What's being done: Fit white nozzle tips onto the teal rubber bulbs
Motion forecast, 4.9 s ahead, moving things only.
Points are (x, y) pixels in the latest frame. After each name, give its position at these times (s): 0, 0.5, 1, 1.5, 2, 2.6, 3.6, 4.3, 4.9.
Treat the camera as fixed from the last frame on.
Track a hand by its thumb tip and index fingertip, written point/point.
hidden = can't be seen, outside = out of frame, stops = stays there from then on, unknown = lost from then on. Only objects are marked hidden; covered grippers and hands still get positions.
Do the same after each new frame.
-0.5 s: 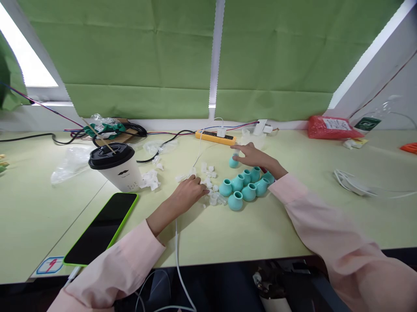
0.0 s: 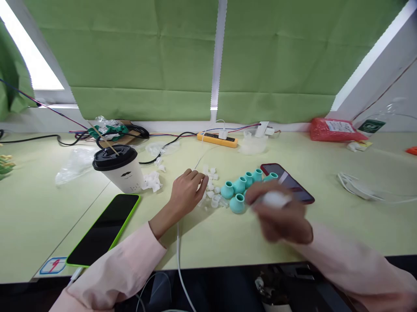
teal rubber bulb with clear neck: (274, 200) (225, 220) (227, 216) (230, 227) (229, 217) (221, 223) (228, 211) stops
small white nozzle tip: hidden hidden hidden (206, 198) (208, 189) (209, 186) hidden hidden hidden
left hand: (206, 179)/(202, 187) (227, 207)/(213, 221) (219, 189)/(199, 202) (216, 184)/(200, 202) (214, 195)/(210, 189) (202, 186)/(211, 181) (216, 202)/(223, 195) (215, 202)/(222, 197) (216, 197)/(219, 195)
right hand: (238, 214)/(235, 216) (221, 228)/(214, 232) (220, 220)/(217, 200) (221, 230)/(217, 221) (222, 221)/(218, 207) (220, 214)/(216, 206) (229, 201)/(225, 196) stops

